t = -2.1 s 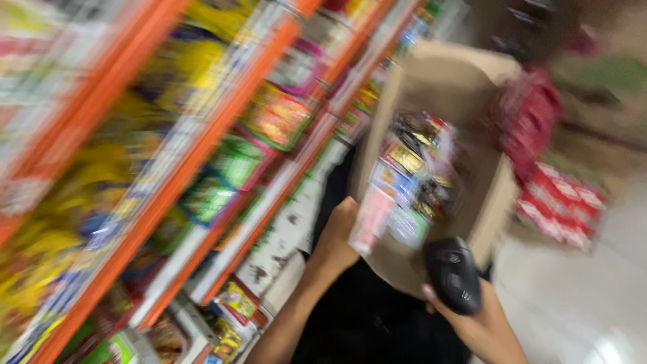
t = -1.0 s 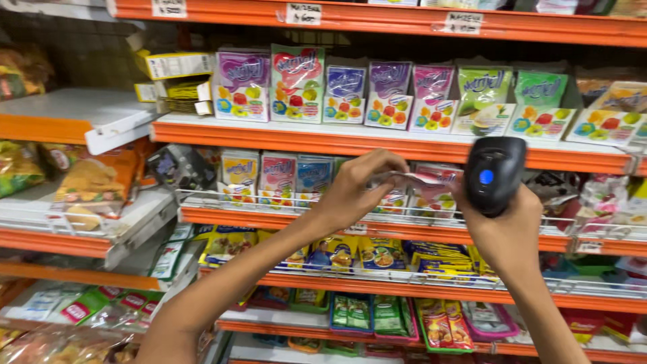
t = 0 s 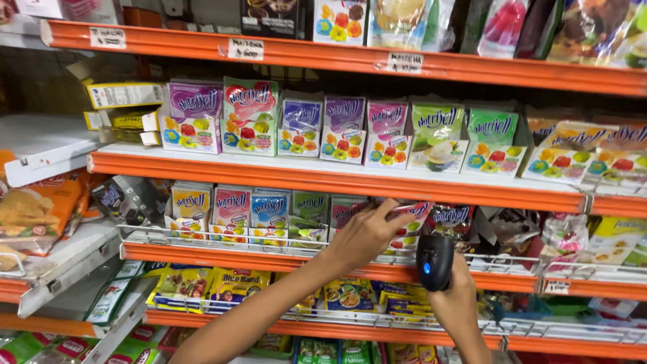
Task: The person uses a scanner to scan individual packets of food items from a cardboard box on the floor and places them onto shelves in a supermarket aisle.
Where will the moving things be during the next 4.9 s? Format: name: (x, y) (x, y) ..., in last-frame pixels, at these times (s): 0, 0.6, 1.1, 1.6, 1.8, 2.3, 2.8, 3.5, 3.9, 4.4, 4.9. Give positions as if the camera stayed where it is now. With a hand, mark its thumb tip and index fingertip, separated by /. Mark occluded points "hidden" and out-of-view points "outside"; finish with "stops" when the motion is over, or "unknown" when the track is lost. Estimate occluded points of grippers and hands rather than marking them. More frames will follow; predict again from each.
black handheld barcode scanner: (434, 261) (437, 266) outside outside outside outside outside outside outside outside outside
left hand: (395, 228)/(412, 212) (402, 245)/(404, 230) outside outside outside outside outside outside outside outside outside
right hand: (432, 276)/(435, 253) (427, 275)/(431, 259) outside outside outside outside outside outside outside outside outside

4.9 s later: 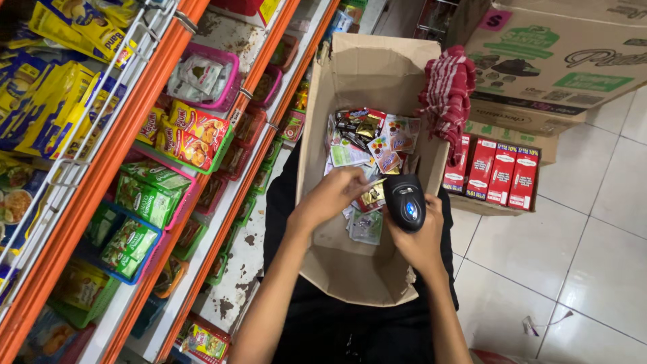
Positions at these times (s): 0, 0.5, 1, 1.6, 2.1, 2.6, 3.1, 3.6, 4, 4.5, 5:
black handheld barcode scanner: (405, 201) (407, 205) (277, 179) outside outside (351, 177) (422, 274) (429, 288) (432, 273) (394, 276) (421, 274)
light blue Nutrijell packet: (366, 186) (344, 189) (167, 265) hidden hidden hidden hidden hidden hidden hidden hidden
green and red Nutrijell packet: hidden hidden hidden hidden hidden hidden (370, 229) (384, 227) (400, 221) (327, 288) (216, 268)
left hand: (366, 184)/(362, 180) (361, 182)/(357, 177) (152, 291)/(139, 271) unknown
right hand: (385, 212)/(389, 210) (385, 216)/(395, 206) (250, 234)/(259, 211) outside outside (328, 213)/(338, 203) (395, 271)/(416, 248) (400, 272)/(402, 267) (403, 266)/(413, 257) (353, 293)/(365, 266) (373, 287)/(385, 282)

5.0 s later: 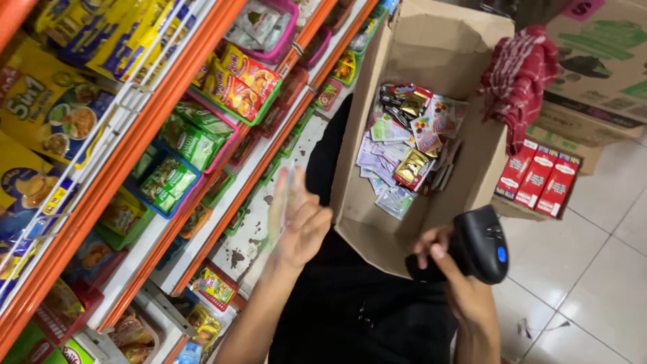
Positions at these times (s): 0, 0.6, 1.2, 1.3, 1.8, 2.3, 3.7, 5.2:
black handheld barcode scanner: (479, 245) (465, 248) (425, 273) (426, 273) (447, 263) (385, 209) hidden hidden
green and red Nutrijell packet: (281, 210) (298, 175) (343, 195) (343, 195) (354, 191) (307, 237) hidden hidden
left hand: (334, 207)/(333, 220) (310, 162)/(323, 170) (363, 197)/(369, 200) (364, 197)/(375, 190) (341, 180)/(337, 150) (288, 218)/(278, 191) unknown
right hand: (429, 250)/(439, 248) (428, 259)/(436, 260) (424, 295)/(430, 283) (425, 294)/(430, 282) (424, 277)/(431, 267) (342, 250)/(355, 223) unknown

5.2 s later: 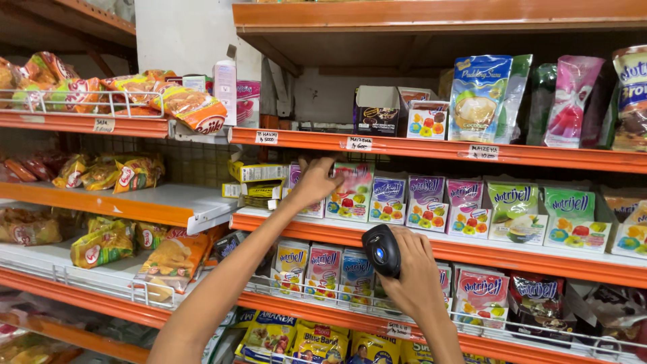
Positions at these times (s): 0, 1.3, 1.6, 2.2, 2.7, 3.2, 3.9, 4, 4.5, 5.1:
left hand: (345, 172)/(340, 156) outside outside outside outside outside outside outside outside outside

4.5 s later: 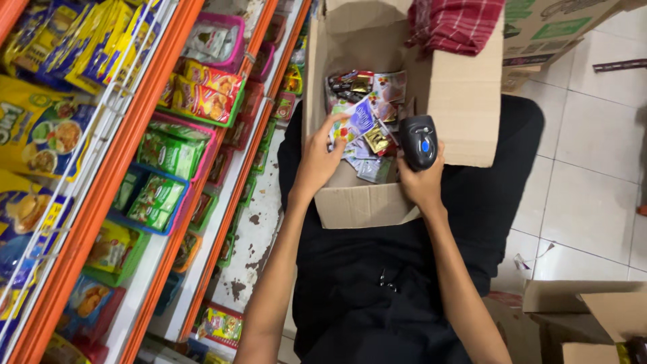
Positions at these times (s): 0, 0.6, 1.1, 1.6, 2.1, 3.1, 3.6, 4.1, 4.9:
black handheld barcode scanner: (419, 142) (411, 135) (407, 132) (413, 131) (423, 141) (447, 126) (466, 160) (393, 212) (432, 155)
purple Nutrijell packet: (354, 121) (354, 113) (347, 115) (349, 116) (355, 115) (364, 104) (338, 164) (326, 176) (366, 199)
open cardboard box of packets: (379, 111) (378, 104) (383, 102) (380, 104) (371, 106) (385, 116) (380, 83) stops
left hand: (342, 139)/(349, 112) (344, 128)/(351, 107) (336, 129)/(344, 108) (344, 129)/(344, 106) (352, 129)/(353, 109) (357, 123)/(358, 110) (349, 155)/(357, 143) (327, 162)/(363, 166) (346, 176)/(346, 169)
right hand: (401, 154)/(407, 148) (395, 149)/(416, 131) (392, 151)/(399, 140) (396, 149)/(406, 138) (411, 149)/(427, 140) (422, 135)/(441, 130) (428, 180)/(428, 179) (391, 236)/(401, 233) (386, 184)/(408, 178)

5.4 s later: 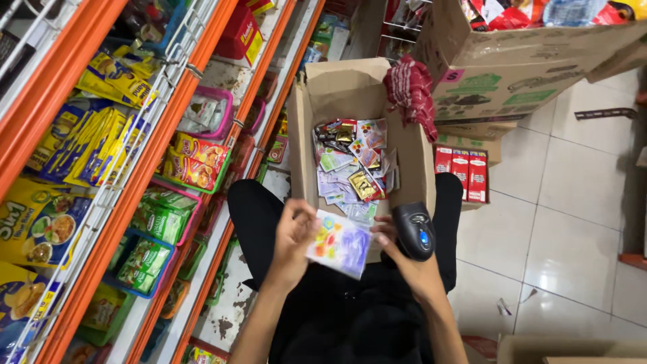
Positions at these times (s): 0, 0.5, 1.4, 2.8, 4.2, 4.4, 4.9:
black handheld barcode scanner: (414, 231) (365, 212) (119, 197) hidden hidden hidden hidden
purple Nutrijell packet: (340, 244) (285, 216) (40, 306) hidden hidden hidden hidden
left hand: (322, 223)/(317, 214) (298, 224)/(285, 200) outside unknown
right hand: (381, 237)/(382, 220) (331, 239)/(331, 203) (101, 279)/(112, 238) unknown

